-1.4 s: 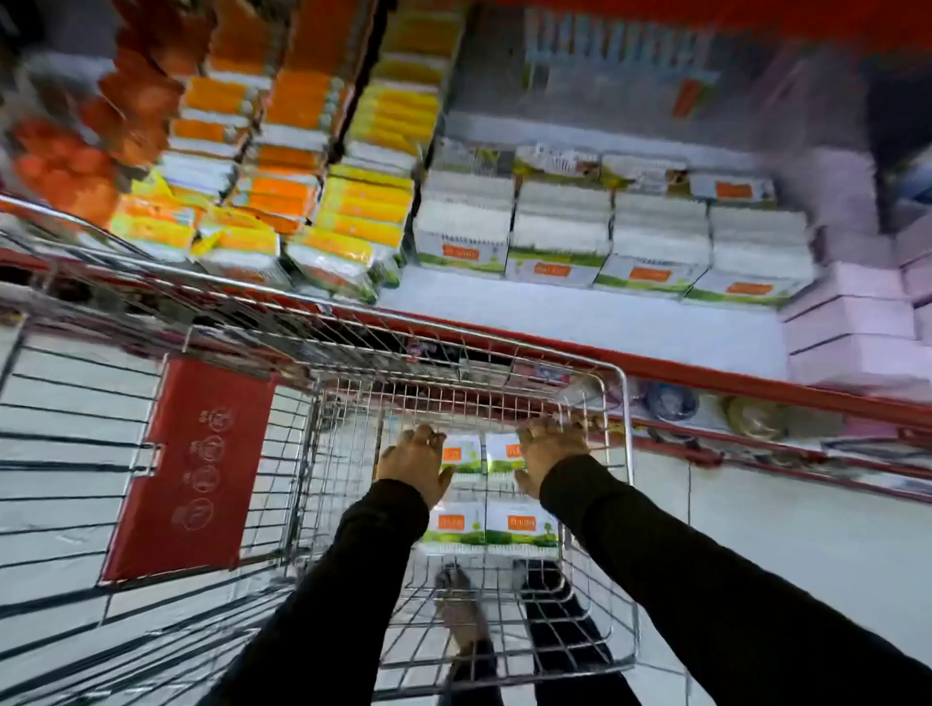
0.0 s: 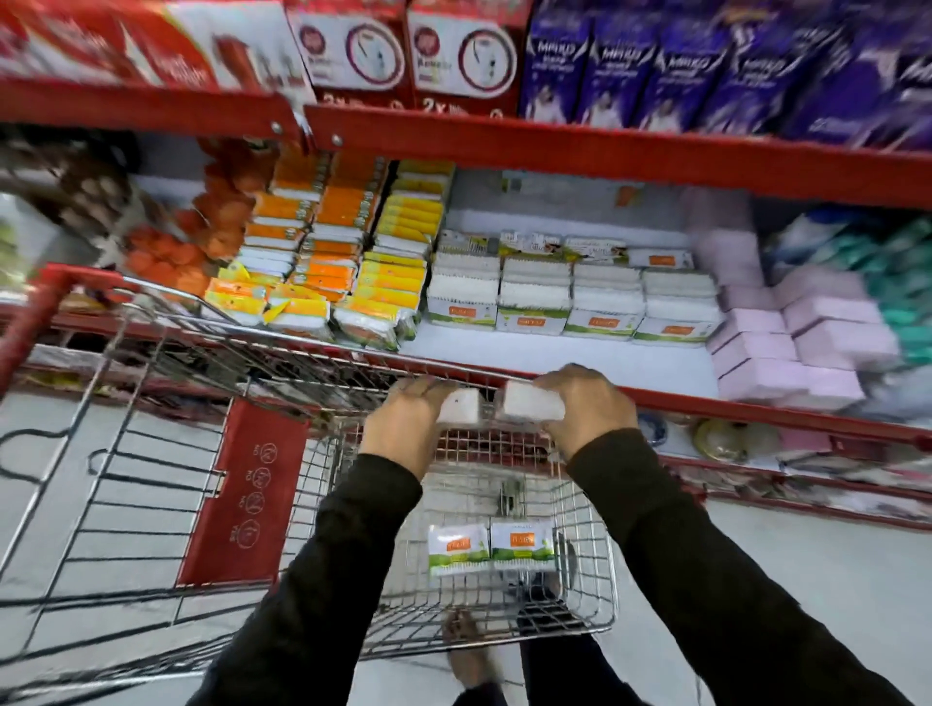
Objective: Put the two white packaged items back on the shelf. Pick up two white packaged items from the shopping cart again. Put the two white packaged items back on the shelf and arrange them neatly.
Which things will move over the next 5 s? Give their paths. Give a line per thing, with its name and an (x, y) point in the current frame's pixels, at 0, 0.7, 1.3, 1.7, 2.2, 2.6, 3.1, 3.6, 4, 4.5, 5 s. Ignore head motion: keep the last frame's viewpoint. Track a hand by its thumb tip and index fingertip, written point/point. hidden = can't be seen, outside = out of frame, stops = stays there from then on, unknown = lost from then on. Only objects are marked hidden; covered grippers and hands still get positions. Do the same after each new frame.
white pack with orange and green label: (453, 408) (479, 345) (463, 339) stops
white pack with orange and green label: (533, 403) (526, 347) (538, 348) (538, 348) (538, 348) (538, 348) (538, 348) (538, 348) (538, 348) (538, 348) (538, 331)
white pack with orange and green label: (459, 549) (459, 549) (465, 543) (465, 558) (452, 492) (560, 417) (647, 353) (631, 352) (618, 354) (615, 331) (614, 331)
white pack with orange and green label: (521, 543) (521, 543) (513, 536) (512, 549) (526, 491) (660, 388) (703, 355) (696, 355) (696, 360) (689, 339) (687, 339)
left hand: (434, 422)/(452, 377) (454, 341)/(481, 318) (455, 556)/(451, 493) (454, 554)/(450, 518) (435, 505)/(442, 474) (538, 426)/(549, 383) (611, 350)/(634, 323) (622, 364)/(622, 323) (613, 358)/(596, 373) (595, 324)/(583, 343) (532, 337)/(524, 356)
right hand: (556, 418)/(536, 384) (556, 349)/(532, 325) (530, 529)/(521, 507) (529, 526)/(519, 505) (547, 502)/(531, 482) (702, 397)/(664, 354) (741, 342)/(710, 327) (711, 366)/(692, 328) (746, 356)/(712, 376) (719, 325)/(689, 341) (691, 325)/(648, 359)

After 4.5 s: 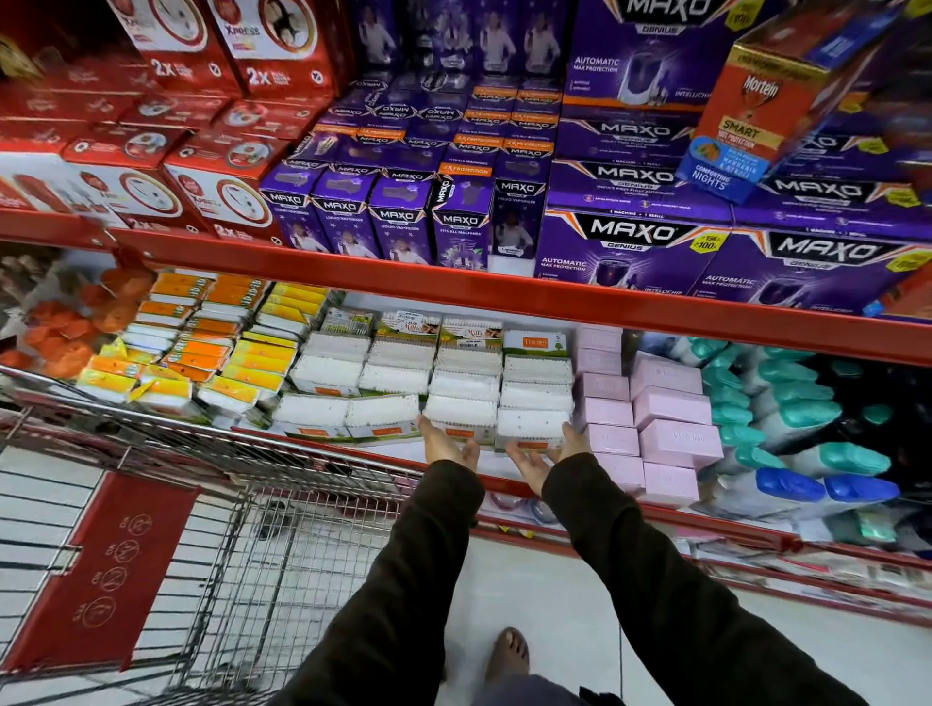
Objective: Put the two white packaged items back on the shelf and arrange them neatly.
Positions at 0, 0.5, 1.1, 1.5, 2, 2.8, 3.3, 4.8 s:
left hand: (430, 414)/(434, 427) (366, 426)/(376, 439) (330, 386)/(359, 414) (283, 410)/(308, 430) (267, 380)/(307, 405) (366, 392)/(361, 353) (474, 403)/(467, 362) (505, 430)/(484, 362)
right hand: (553, 418)/(535, 429) (525, 417)/(499, 445) (495, 401)/(456, 435) (454, 399)/(425, 437) (428, 389)/(407, 427) (417, 398)/(443, 361) (513, 405)/(536, 369) (516, 411)/(533, 372)

